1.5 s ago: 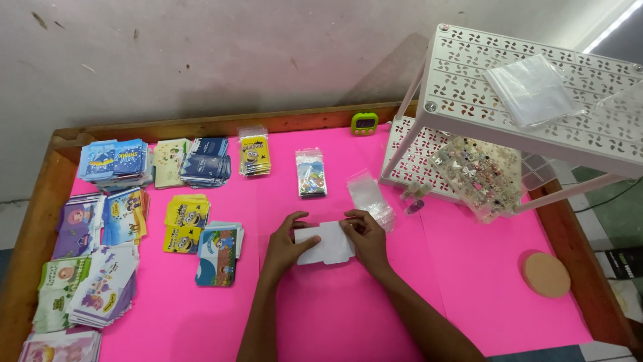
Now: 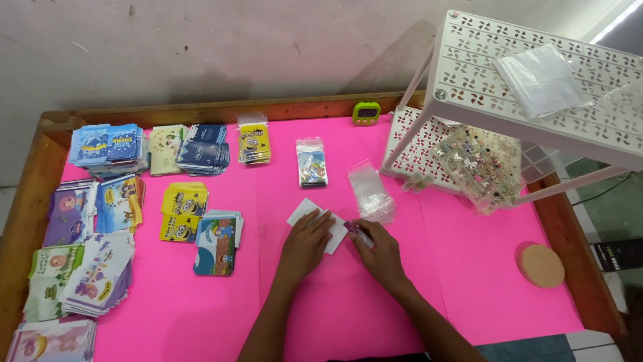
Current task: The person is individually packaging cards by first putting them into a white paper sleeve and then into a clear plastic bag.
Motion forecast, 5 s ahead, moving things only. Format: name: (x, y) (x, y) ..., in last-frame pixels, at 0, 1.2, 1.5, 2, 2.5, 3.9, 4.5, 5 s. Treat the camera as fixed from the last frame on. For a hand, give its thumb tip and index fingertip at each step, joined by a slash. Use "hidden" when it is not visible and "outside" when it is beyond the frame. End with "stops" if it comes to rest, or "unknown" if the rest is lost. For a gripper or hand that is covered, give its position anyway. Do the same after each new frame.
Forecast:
small purple glue tape roller: (359, 233) (353, 243) (336, 263) (340, 259) (338, 224) (347, 230) (354, 242) (356, 240)
left hand: (330, 234)/(335, 220) (322, 237)/(326, 229) (323, 236)/(326, 230) (324, 234)/(323, 231) (325, 234)/(325, 234) (325, 234)/(323, 231) (322, 233)/(313, 223) (321, 234)/(319, 222)
right hand: (350, 236)/(355, 223) (349, 247)/(350, 235) (330, 267)/(330, 255) (333, 259)/(335, 253) (332, 225)/(336, 220) (340, 233)/(345, 226) (348, 245)/(353, 238) (350, 244)/(353, 237)

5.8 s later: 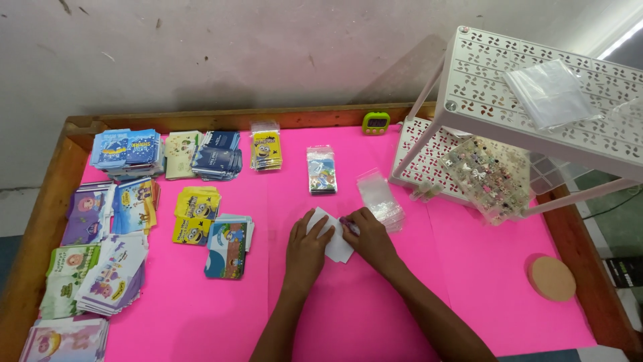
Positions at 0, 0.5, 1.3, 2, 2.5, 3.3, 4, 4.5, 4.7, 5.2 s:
small purple glue tape roller: (350, 226) (348, 224) (367, 244) (358, 257) (357, 233) (347, 226) (358, 260) (359, 256) (364, 245) (352, 227)
right hand: (344, 227)/(348, 221) (342, 226)/(346, 220) (359, 247)/(364, 240) (352, 263)/(356, 254) (350, 236)/(356, 230) (341, 227)/(347, 223) (352, 264)/(356, 255) (354, 260)/(357, 252) (357, 249)/(363, 243) (347, 230)/(351, 224)

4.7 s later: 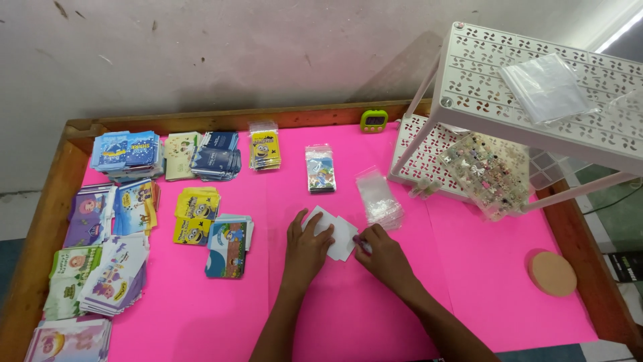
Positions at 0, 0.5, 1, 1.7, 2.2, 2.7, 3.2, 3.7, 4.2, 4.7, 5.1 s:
small purple glue tape roller: (363, 243) (351, 226) (350, 223) (353, 259) (352, 262) (356, 256) (353, 226) (350, 227) (353, 260) (347, 262) (349, 228)
right hand: (356, 248)/(362, 242) (345, 229)/(350, 223) (344, 226)/(349, 219) (349, 262)/(352, 255) (346, 265)/(349, 257) (350, 261)/(353, 252) (344, 228)/(350, 221) (342, 230)/(347, 224) (348, 264)/(350, 256) (345, 270)/(344, 258) (344, 230)/(350, 225)

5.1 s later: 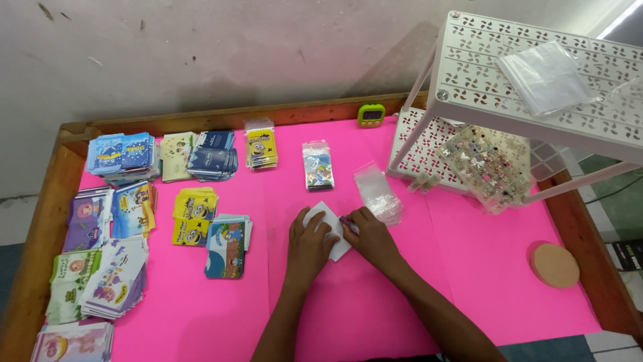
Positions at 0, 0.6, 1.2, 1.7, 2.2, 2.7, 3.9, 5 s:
small purple glue tape roller: (350, 225) (350, 228) (360, 247) (360, 240) (353, 227) (359, 244) (429, 200) (422, 201)
left hand: (338, 238)/(329, 231) (338, 238)/(329, 232) (338, 237)/(329, 231) (335, 235)/(330, 230) (335, 238)/(331, 232) (335, 237)/(331, 232) (347, 281)/(340, 225) (327, 262)/(331, 228)
right hand: (345, 228)/(350, 223) (345, 230)/(350, 225) (353, 252)/(358, 245) (353, 244)/(357, 236) (346, 230)/(352, 223) (355, 247)/(359, 241) (417, 205)/(436, 195) (338, 261)/(347, 262)

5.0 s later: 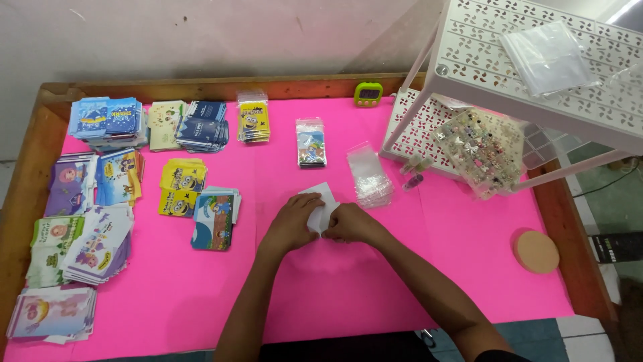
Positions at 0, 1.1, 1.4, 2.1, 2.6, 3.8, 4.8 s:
cartoon-printed paper sleeve with white inside: (321, 208) (322, 208) (323, 208) (313, 215) (328, 223) stops
left hand: (316, 237)/(321, 204) (323, 245)/(322, 240) (324, 245)/(322, 237) (338, 252)/(336, 232) (328, 224)/(324, 206) (317, 221)/(323, 210) (317, 222)/(323, 209)
right hand: (327, 237)/(336, 238) (340, 230)/(347, 233) (347, 225)/(355, 228) (335, 214)/(336, 200) (338, 211)/(330, 201) (328, 207)/(335, 211) (342, 206)/(347, 208)

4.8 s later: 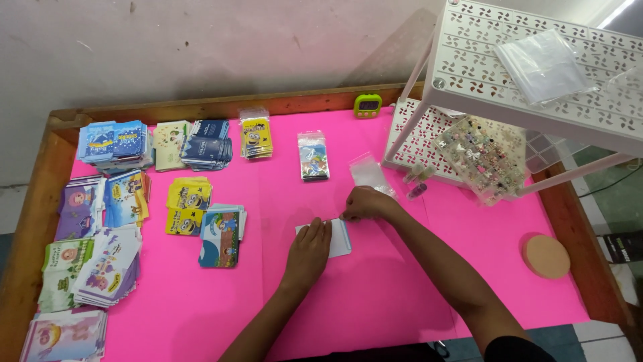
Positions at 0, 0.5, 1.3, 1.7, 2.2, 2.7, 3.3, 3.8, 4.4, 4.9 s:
cartoon-printed paper sleeve with white inside: (334, 238) (338, 239) (338, 238) (320, 210) (338, 194) (333, 200) (335, 198) (339, 205) (335, 216) (336, 225)
left hand: (323, 237)/(329, 223) (328, 236)/(333, 223) (335, 229)/(330, 222) (341, 229)/(341, 218) (335, 223)/(324, 223) (330, 219)/(323, 223) (330, 222)/(320, 212) (334, 227)/(322, 210) (329, 222)/(329, 221) (329, 224)/(327, 228)
right hand: (348, 219)/(353, 221) (341, 220)/(350, 226) (346, 228)/(345, 217) (343, 210)/(344, 199) (333, 216)/(340, 220) (339, 207)/(340, 222) (343, 212)/(339, 206) (353, 203)/(360, 235) (349, 208)/(343, 191) (345, 213)/(338, 214)

